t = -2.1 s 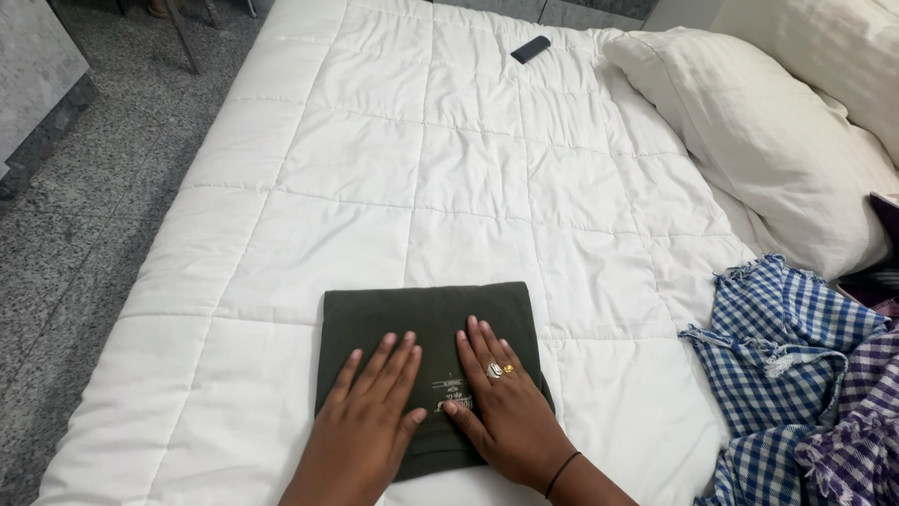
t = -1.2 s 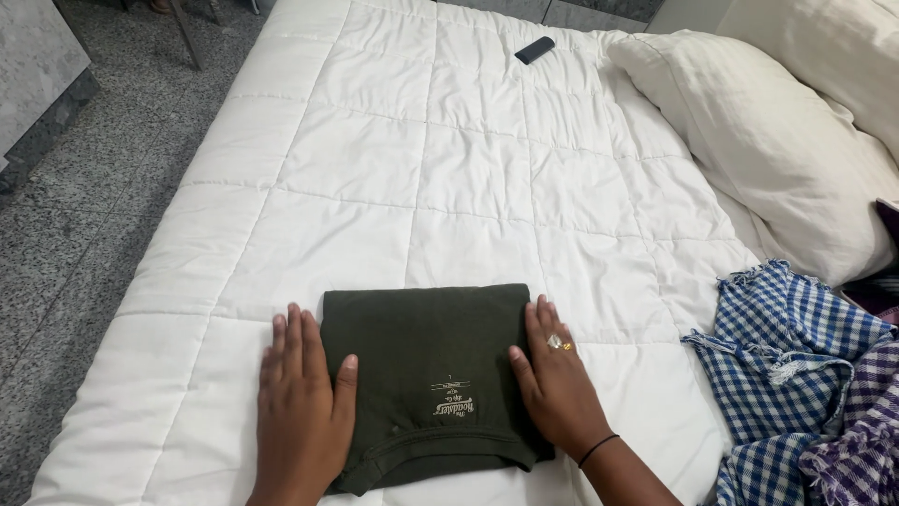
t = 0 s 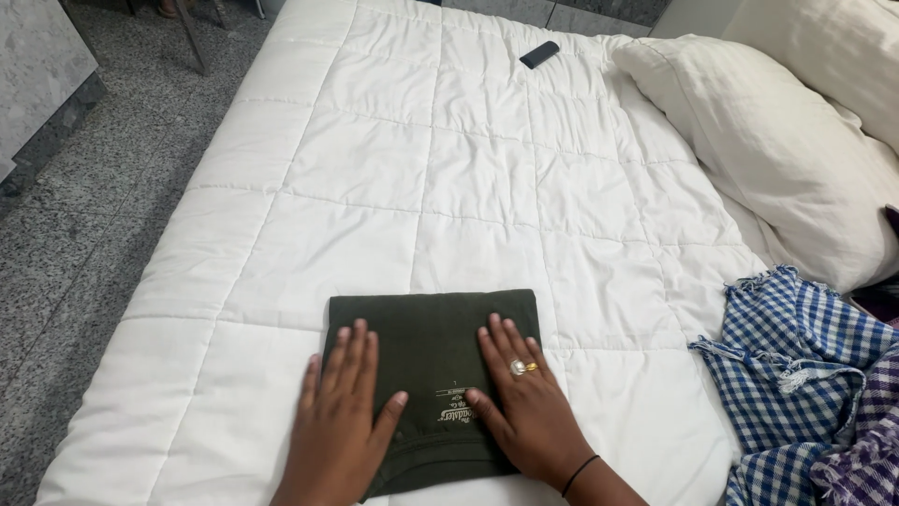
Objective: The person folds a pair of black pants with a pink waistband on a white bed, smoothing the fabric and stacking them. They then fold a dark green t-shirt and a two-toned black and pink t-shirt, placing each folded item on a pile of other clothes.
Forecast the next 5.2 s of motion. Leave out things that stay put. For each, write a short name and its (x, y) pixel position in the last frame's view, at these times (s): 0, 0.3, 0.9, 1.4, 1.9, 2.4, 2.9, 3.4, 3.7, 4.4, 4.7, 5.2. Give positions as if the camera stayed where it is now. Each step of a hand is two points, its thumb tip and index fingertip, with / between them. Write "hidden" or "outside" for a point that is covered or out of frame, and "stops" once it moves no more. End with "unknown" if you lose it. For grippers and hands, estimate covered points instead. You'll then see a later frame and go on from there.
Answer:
dark green t-shirt: (438, 385) (439, 391) (466, 418) outside hidden hidden hidden hidden hidden hidden hidden hidden
left hand: (400, 392)/(371, 327) (351, 378)/(299, 353) (371, 422)/(353, 382) outside unknown
right hand: (471, 390)/(483, 327) (517, 349)/(548, 326) (546, 373)/(535, 359) outside unknown

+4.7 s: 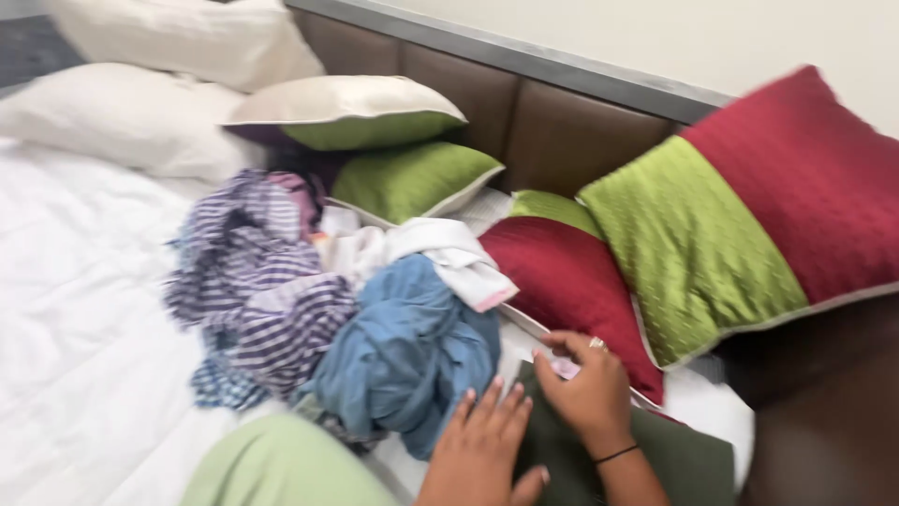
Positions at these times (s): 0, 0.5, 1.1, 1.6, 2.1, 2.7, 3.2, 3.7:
black and pink t-shirt: (295, 197) (295, 197) (309, 193) (276, 76) outside (63, 451) (15, 479) outside
left hand: (544, 483)/(523, 404) (311, 266)/(300, 222) (309, 270)/(286, 242) (302, 261)/(258, 238) (257, 238)/(207, 217) outside outside outside
right hand: (532, 359)/(540, 341) (319, 177)/(319, 168) (286, 225)/(299, 225) outside outside (15, 420)/(15, 371) (119, 487)/(93, 472) (53, 485)/(84, 447)

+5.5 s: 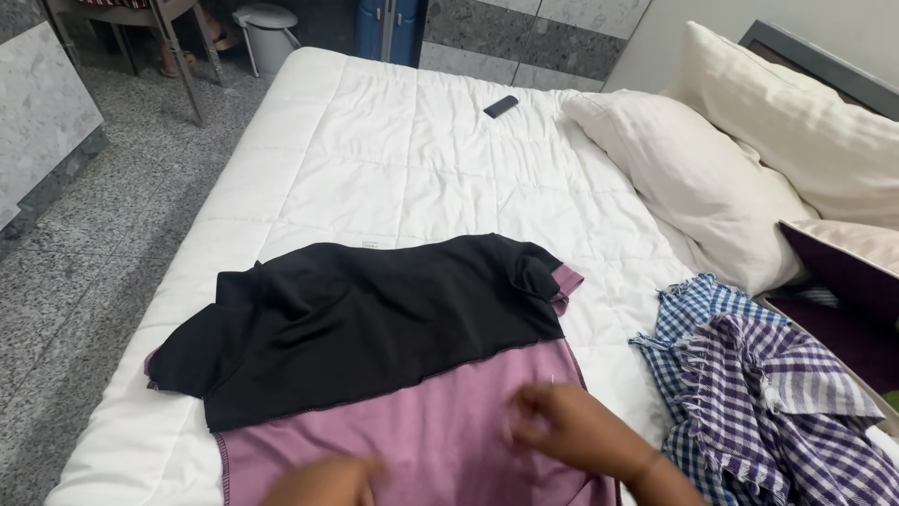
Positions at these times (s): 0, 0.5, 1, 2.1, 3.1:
black and pink t-shirt: (393, 387) (385, 408) (391, 401) (399, 314) (419, 364)
left hand: outside/(350, 470) (297, 460)/(314, 404) (237, 323)/(219, 307) (350, 299)/(330, 261) outside/(203, 495)
right hand: (515, 448)/(522, 427) (553, 494)/(545, 452) (543, 280)/(543, 270) (456, 296)/(473, 261) (602, 489)/(607, 475)

